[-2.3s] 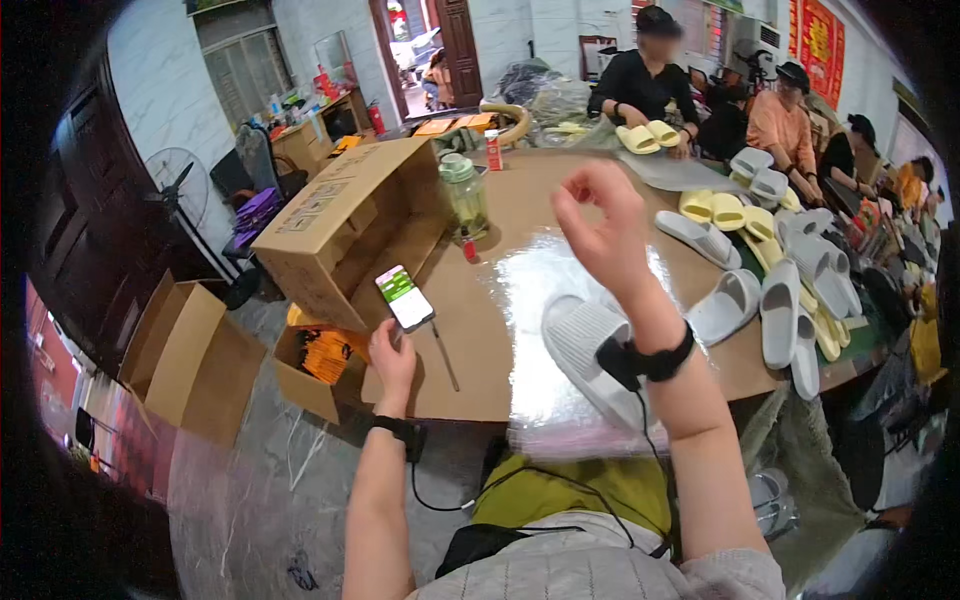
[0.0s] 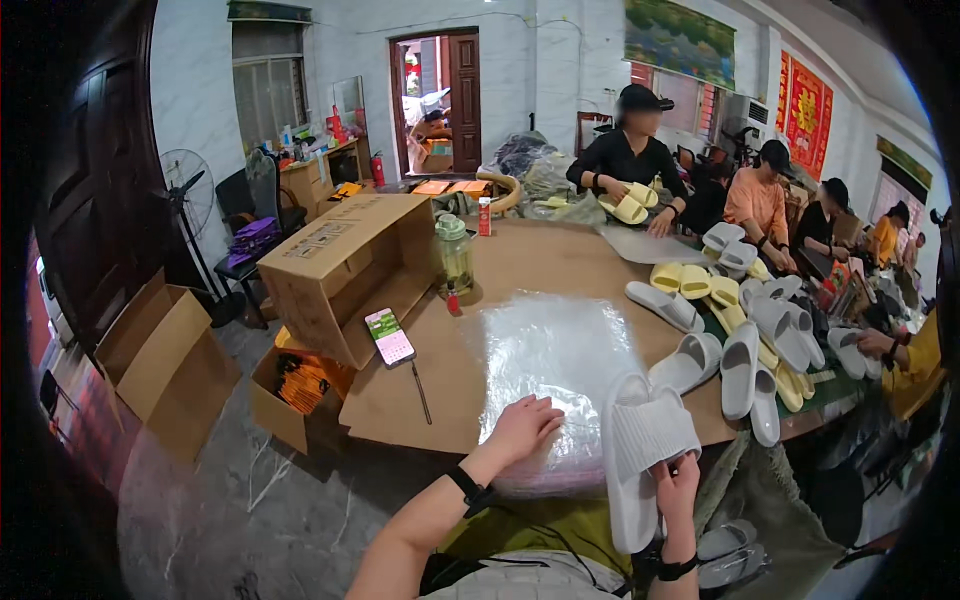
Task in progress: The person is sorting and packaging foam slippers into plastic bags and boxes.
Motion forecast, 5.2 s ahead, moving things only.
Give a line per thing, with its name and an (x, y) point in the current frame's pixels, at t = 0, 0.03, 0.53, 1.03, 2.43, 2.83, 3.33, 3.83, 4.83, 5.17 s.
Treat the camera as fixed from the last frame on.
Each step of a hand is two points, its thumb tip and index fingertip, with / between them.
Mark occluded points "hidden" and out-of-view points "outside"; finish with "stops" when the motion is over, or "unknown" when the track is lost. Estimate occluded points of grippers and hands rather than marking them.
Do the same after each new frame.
pair of light gray foam slippers: (645, 450) (645, 449) (632, 458) (629, 458) (604, 445) (580, 430) (584, 386) (586, 395) (580, 397) (611, 439)
clear plastic bag: (558, 382) (557, 382) (559, 381) (556, 380) (563, 383) (566, 389) (570, 388) (573, 396) (573, 395) (614, 442)
left hand: (558, 425)/(561, 413) (558, 424)/(560, 413) (561, 417)/(550, 405) (560, 424)/(561, 418) (584, 441)/(596, 428) (587, 450)/(604, 436) (567, 460)/(586, 445) (544, 406)/(534, 375) (545, 412)/(523, 376) (538, 420)/(524, 386)
right hand: (658, 461)/(663, 448) (656, 462)/(660, 448) (644, 466)/(649, 452) (642, 471)/(649, 451) (606, 450)/(616, 446) (593, 436)/(603, 431) (586, 381)/(599, 382) (557, 528)/(550, 509) (589, 384)/(602, 387) (620, 444)/(631, 446)

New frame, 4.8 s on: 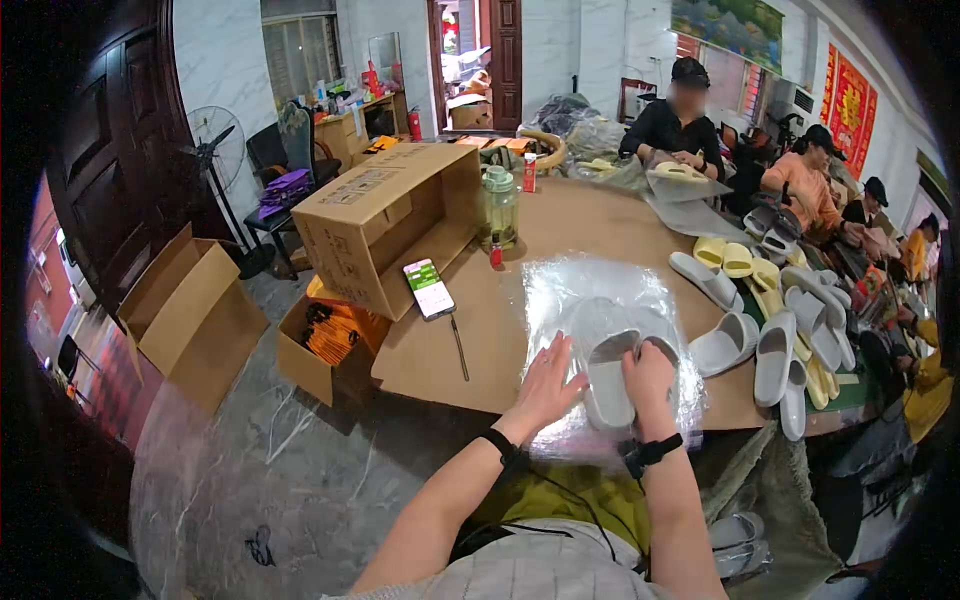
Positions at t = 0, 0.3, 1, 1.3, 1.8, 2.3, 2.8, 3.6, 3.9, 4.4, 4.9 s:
pair of light gray foam slippers: (619, 364) (648, 411) (736, 528) (715, 534) (739, 527) stops
clear plastic bag: (614, 361) (652, 415) (735, 534) (715, 535) (738, 530) stops
pair of light gray foam slippers: (780, 371) (780, 371) (780, 371) (780, 371) (780, 371) (781, 374) (774, 322) (616, 364) (616, 365) (635, 355) (635, 370)
left hand: (584, 376)/(565, 337) (574, 385)/(563, 348) (558, 369)/(553, 337) (558, 370)/(553, 337) (568, 373)/(558, 339) (579, 383)/(566, 351) (583, 378)/(569, 345) (572, 383)/(563, 348) (576, 384)/(566, 348) stops
right hand: (629, 352)/(641, 356) (655, 418)/(665, 420) (740, 538)/(738, 546) (703, 536)/(709, 539) (766, 433)/(779, 432) (776, 368)/(783, 374) (776, 353)/(776, 344) (628, 404)/(645, 379) (622, 373)/(635, 354) (646, 363)/(651, 350) (631, 365)/(646, 362)

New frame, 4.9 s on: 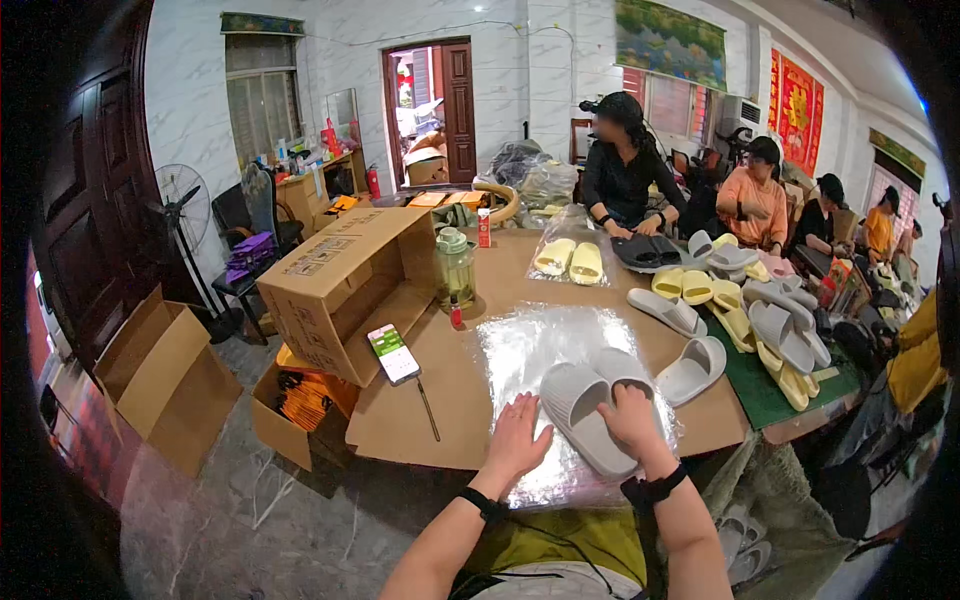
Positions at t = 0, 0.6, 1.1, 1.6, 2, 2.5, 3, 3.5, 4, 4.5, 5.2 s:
pair of light gray foam slippers: (603, 411) (608, 402) (608, 418) (599, 398) (594, 403) (591, 402) (592, 404) (593, 400) (595, 399) (595, 397) (602, 380)
right hand: (598, 407)/(614, 401) (609, 399)/(621, 401) (608, 415)/(620, 416) (596, 391)/(606, 393) (590, 398)/(601, 397) (591, 399)/(604, 396) (591, 399)/(604, 398) (592, 397)/(605, 397) (595, 393)/(608, 394) (594, 395)/(608, 395) (609, 382)/(622, 377)

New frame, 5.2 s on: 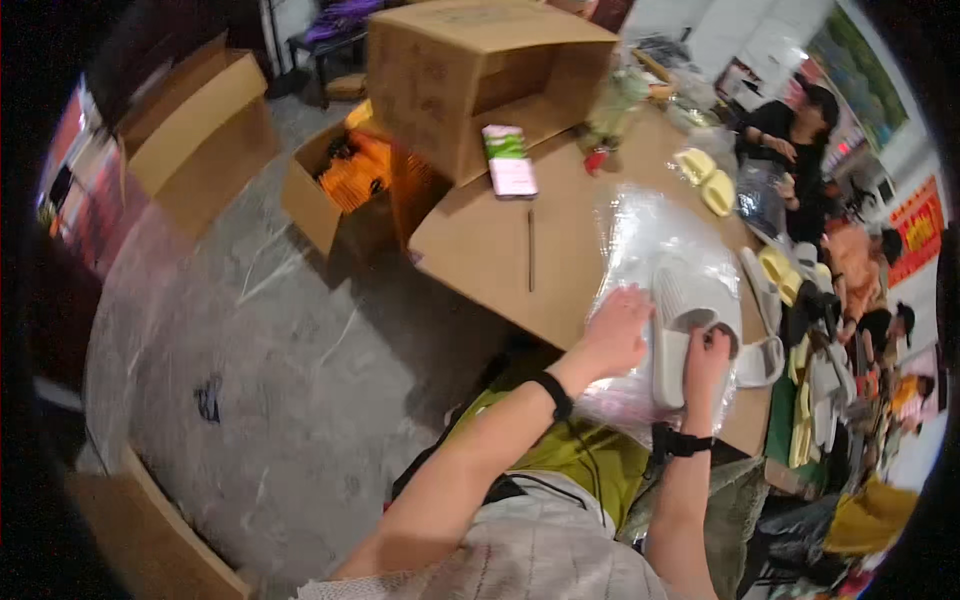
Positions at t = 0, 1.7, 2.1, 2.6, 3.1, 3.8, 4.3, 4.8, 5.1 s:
pair of light gray foam slippers: (690, 322) (729, 319) (734, 311) (732, 311) (724, 307) (713, 306) (700, 318) (697, 320) (683, 332)
left hand: (637, 338)/(649, 302) (602, 360)/(616, 329) (598, 362)/(610, 331) (603, 361)/(616, 330) (598, 367)/(611, 340) (591, 379)/(605, 353) (600, 368)/(611, 344) (536, 326)/(528, 300) (323, 297)/(314, 289)
right hand: (696, 330)/(706, 332) (660, 359)/(673, 351) (662, 362)/(676, 352) (666, 362)/(677, 354) (659, 376)/(673, 358) (650, 385)/(665, 364) (653, 378)/(657, 379) (665, 382)/(672, 373) (685, 401)/(707, 386)

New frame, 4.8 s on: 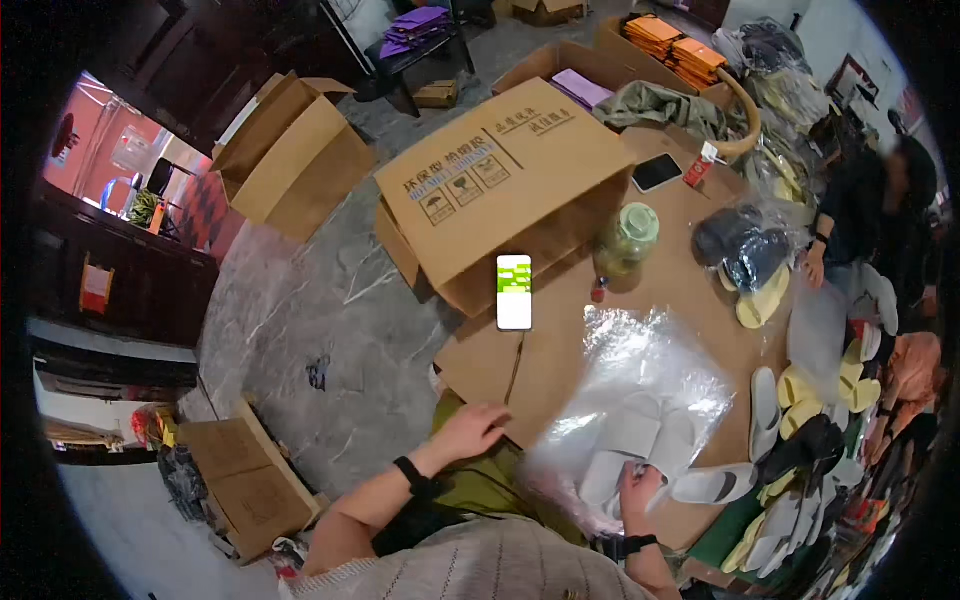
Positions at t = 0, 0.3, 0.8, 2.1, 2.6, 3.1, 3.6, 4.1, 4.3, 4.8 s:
pair of light gray foam slippers: (641, 453) (637, 450) (585, 430) hidden hidden hidden hidden hidden hidden hidden
left hand: (503, 431)/(508, 408) (389, 378)/(388, 361) (310, 334)/(315, 321) (374, 77)/(381, 79) outside outside outside outside outside outside
right hand: (628, 468)/(642, 461) (636, 488)/(665, 483) (469, 385)/(478, 391) (429, 97)/(441, 106) (532, 15)/(541, 22) (619, 2)/(619, 12) outside outside outside outside/(685, 3)

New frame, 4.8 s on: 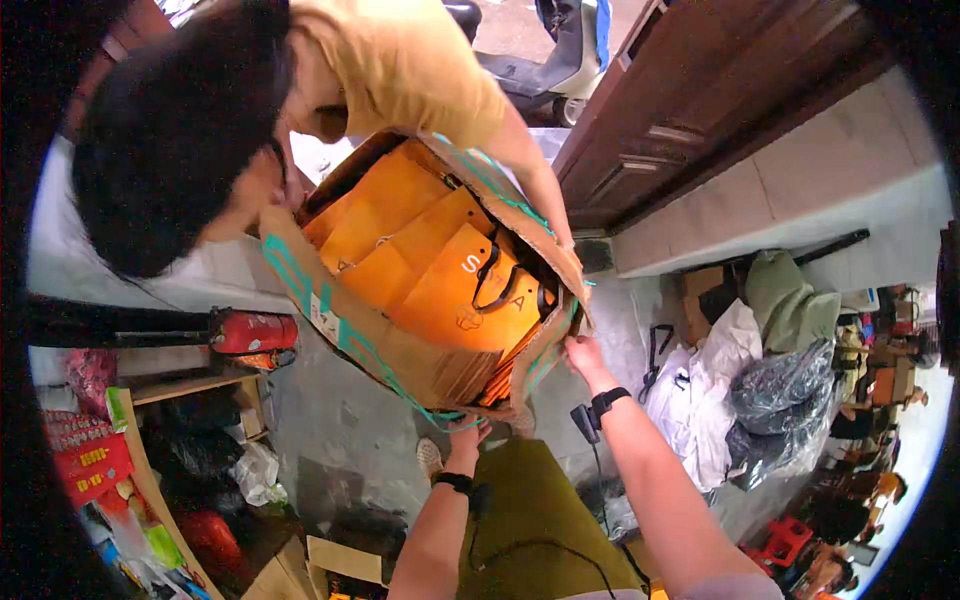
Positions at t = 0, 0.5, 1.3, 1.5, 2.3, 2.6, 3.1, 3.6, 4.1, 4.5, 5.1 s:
green-taped cardboard box of orange bags: (432, 277) (432, 266) (401, 336) (447, 360) (467, 405) (497, 418) (543, 455) (566, 469) (582, 459) (589, 474) (589, 474)
left hand: (473, 408)/(471, 407) (482, 396)/(488, 399) (406, 460)/(405, 456) (421, 485)/(419, 482) (420, 505)/(421, 500) (479, 524)/(474, 521) (546, 553)/(543, 552) (545, 572)/(539, 570) (559, 566)/(548, 565) (498, 573)/(491, 569) (463, 592)/(464, 582)
right hand: (563, 337)/(563, 347) (568, 338)/(570, 339) (517, 458)/(520, 458) (522, 486)/(523, 485) (540, 500)/(541, 503) (591, 476)/(589, 476) (637, 501)/(636, 502) (622, 539)/(621, 540) (623, 579)/(618, 584) outside outside

